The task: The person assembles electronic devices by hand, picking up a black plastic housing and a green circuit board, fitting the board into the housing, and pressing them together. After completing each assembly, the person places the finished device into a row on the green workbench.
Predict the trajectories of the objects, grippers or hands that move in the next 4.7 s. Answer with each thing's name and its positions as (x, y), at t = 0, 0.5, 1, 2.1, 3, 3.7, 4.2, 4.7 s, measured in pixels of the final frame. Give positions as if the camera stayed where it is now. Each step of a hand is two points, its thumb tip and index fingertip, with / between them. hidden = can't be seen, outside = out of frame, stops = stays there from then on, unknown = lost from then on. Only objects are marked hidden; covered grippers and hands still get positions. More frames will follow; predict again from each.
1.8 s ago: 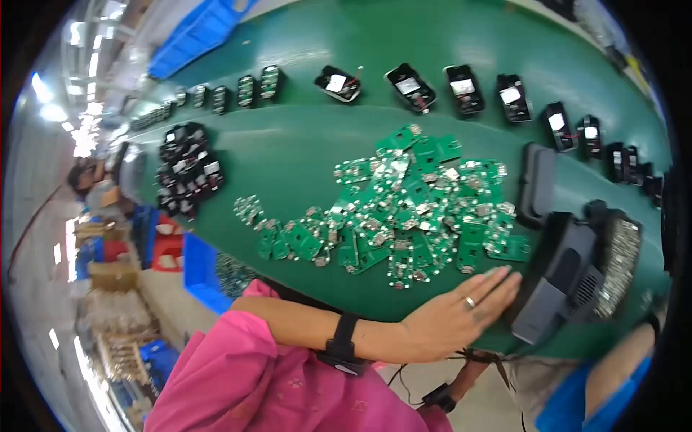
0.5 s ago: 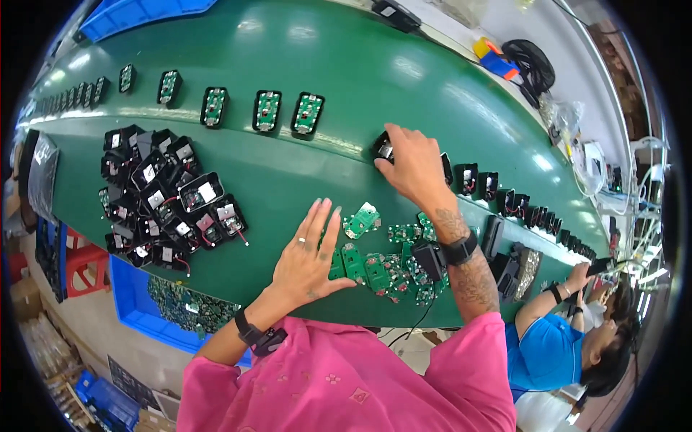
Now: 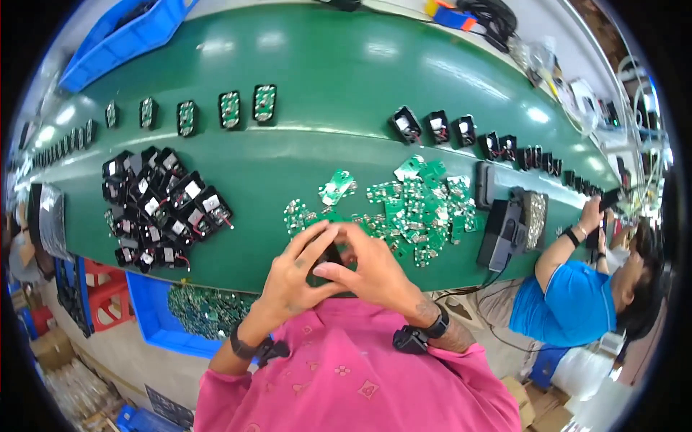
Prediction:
black plastic housing: (331, 255) (314, 247) (279, 247) (326, 226) (342, 208) (329, 195) (340, 213) (340, 223)
green circuit board: (337, 187) (337, 187) (332, 190) (345, 233) (343, 227) (335, 212) (339, 233) (335, 243)
left hand: (341, 283)/(337, 229) (330, 271)/(333, 260) (284, 245)/(294, 245) (340, 244)/(342, 203) (342, 235)/(343, 188) (326, 220)/(322, 169) (330, 241)/(342, 190) (326, 252)/(348, 204)
right hand: (319, 273)/(331, 230) (336, 271)/(342, 266) (340, 207)/(324, 188) (356, 232)/(359, 216) (358, 223)/(355, 212) (348, 224)/(352, 222) (350, 248)/(357, 245) (347, 257)/(355, 254)

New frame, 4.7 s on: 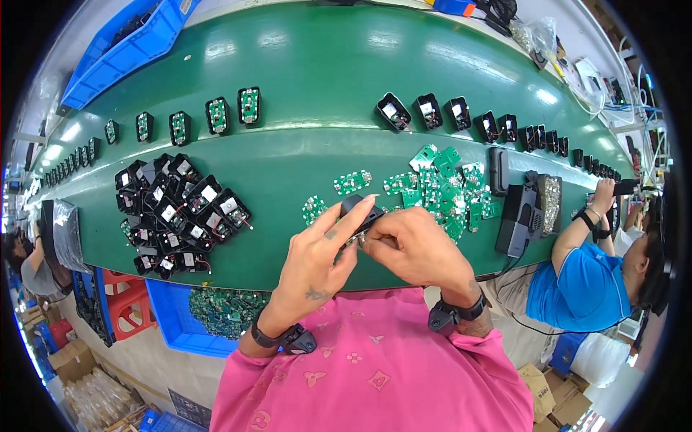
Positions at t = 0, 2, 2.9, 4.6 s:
black plastic housing: (361, 214) (368, 218) (377, 165) (346, 210)
green circuit board: (358, 234) (368, 237) (379, 166) (347, 213)
left hand: (349, 243)/(369, 195) (361, 247)/(368, 197) (379, 187)/(377, 142) (339, 209)/(340, 186)
right hand: (370, 248)/(377, 245) (381, 244)/(386, 242) (393, 162)/(394, 161) (355, 207)/(347, 179)

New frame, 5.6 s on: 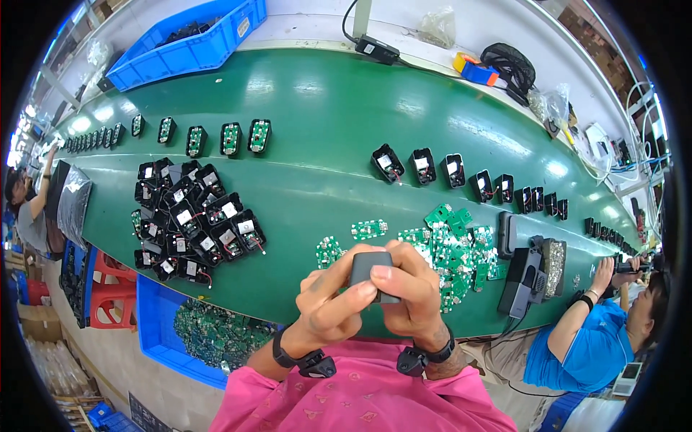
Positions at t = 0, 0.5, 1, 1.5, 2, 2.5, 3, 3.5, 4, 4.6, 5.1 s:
black plastic housing: (373, 275) (326, 164) (402, 203) (424, 237) (333, 151) (310, 136) stops
black plastic housing: (387, 163) (387, 163) (387, 163) (387, 163) (387, 163) (387, 163) (363, 171) (344, 248) (353, 258) (367, 264) (359, 254)
green circuit board: (334, 191) (326, 165) (404, 203) (427, 237) (334, 152) (310, 136) stops
green circuit board: (370, 229) (370, 229) (370, 229) (370, 229) (370, 229) (389, 232) (408, 236) (361, 307) (367, 281) (355, 284) (367, 269)
left hand: (367, 279)/(373, 276) (319, 160)/(322, 153) (352, 184)/(372, 174) (371, 209)/(391, 196) (310, 142)/(314, 133) (370, 183)/(354, 138) (372, 198)/(360, 147) (357, 267)/(369, 246) (365, 289)/(371, 241) (366, 285)/(363, 241) (362, 276)/(344, 233)
right hand: (368, 287)/(364, 265) (381, 251)/(384, 216) (392, 252)/(408, 204) (396, 271)/(415, 222) (377, 286)/(377, 259) (365, 233)/(356, 214) (399, 243)/(401, 228) (373, 303)/(377, 285) (375, 278)/(382, 261) (360, 290)/(358, 280) (375, 280)/(379, 278)

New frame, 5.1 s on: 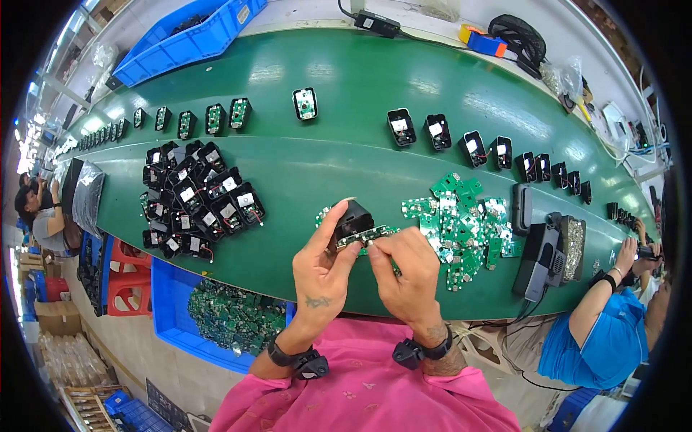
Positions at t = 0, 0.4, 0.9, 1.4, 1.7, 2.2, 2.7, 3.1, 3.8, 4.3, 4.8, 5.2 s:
black plastic housing: (354, 221) (349, 224) (346, 226) (328, 218) (347, 232) (357, 237) (346, 242) (348, 240) (359, 253) (340, 208) (324, 106) (316, 106)
black plastic housing: (401, 126) (401, 126) (401, 126) (401, 126) (401, 126) (401, 126) (401, 126) (401, 126) (401, 126) (401, 126) (401, 126) (378, 119)
green circuit board: (362, 237) (357, 241) (356, 242) (338, 231) (347, 250) (351, 269) (344, 248) (345, 245) (342, 224) (339, 209) (325, 106) (316, 106)
left hand: (360, 246)/(340, 200) (353, 251)/(338, 207) (347, 251)/(346, 216) (346, 244)/(331, 203) (348, 261)/(349, 217) (345, 255)/(353, 220) (345, 248)/(342, 214) (343, 239)/(346, 215) (347, 262)/(348, 240) (332, 196)/(335, 176) (325, 101)/(309, 77) (380, 146)/(370, 100)
right hand: (373, 251)/(377, 248) (369, 258)/(375, 258) (366, 254)/(370, 254) (373, 233)/(375, 229) (361, 253)/(365, 249) (362, 266)/(370, 270) (360, 244)/(369, 239) (361, 243)/(360, 206) (355, 265)/(359, 241) (361, 232)/(371, 194) (364, 257)/(362, 222) (388, 233)/(386, 222)

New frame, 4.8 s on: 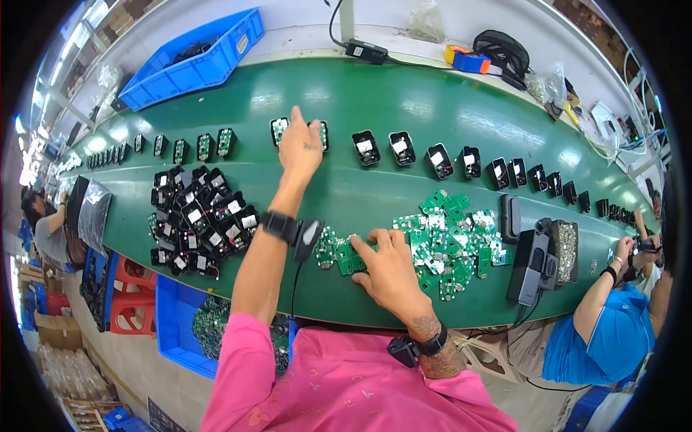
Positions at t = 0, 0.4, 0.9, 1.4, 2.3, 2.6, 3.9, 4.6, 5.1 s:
black plastic housing: (365, 148) (365, 146) (378, 213) (363, 252) (376, 254) (384, 257) (368, 244) (373, 247) (365, 245)
green circuit board: (373, 246) (367, 240) (371, 249) (383, 261) (366, 268) (370, 272) (363, 268) (370, 271) (365, 265)
left hand: (321, 130)/(306, 107) (373, 170)/(362, 128) (371, 252)/(369, 205) (366, 270)/(368, 264) (371, 277)/(366, 236) (376, 278)/(374, 245) (364, 274)/(358, 240) (365, 275)/(364, 246) (358, 270)/(354, 241)
right hand: (360, 273)/(357, 240) (381, 249)/(379, 239) (391, 241)/(376, 243) (402, 259)/(391, 260) (385, 270)/(391, 258) (377, 278)/(375, 269) (380, 278)/(383, 277) (379, 283)/(383, 282) (371, 277)/(377, 277)

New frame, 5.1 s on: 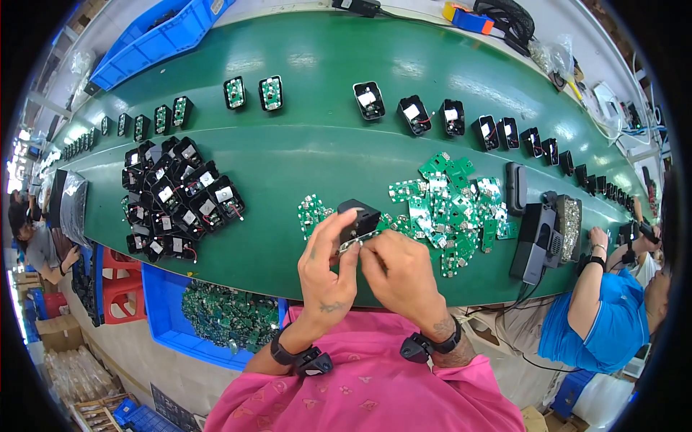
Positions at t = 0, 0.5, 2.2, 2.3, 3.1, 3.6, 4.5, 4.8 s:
black plastic housing: (358, 219) (361, 221) (362, 226) (361, 225) (307, 98) (299, 93) stops
black plastic housing: (369, 100) (369, 100) (369, 100) (369, 100) (369, 100) (350, 97) (347, 207) (356, 216)
green circuit board: (358, 240) (364, 242) (361, 230) (361, 229) (308, 96) (299, 92) stops
green circuit board: hidden hidden hidden hidden (337, 228) (379, 215) (359, 239) (363, 235)
left hand: (350, 245)/(344, 212) (358, 256)/(362, 208) (348, 229)/(348, 211) (348, 228)/(348, 210) (301, 92)/(302, 79) (361, 120)/(349, 78) (352, 241)/(363, 225) (369, 254)/(351, 198)
right hand: (365, 254)/(372, 254) (374, 249)/(381, 249) (365, 232)/(365, 202) (364, 231)/(365, 202) (342, 241)/(344, 208) (393, 216)/(391, 210) (375, 230)/(365, 224) (376, 228)/(378, 214)

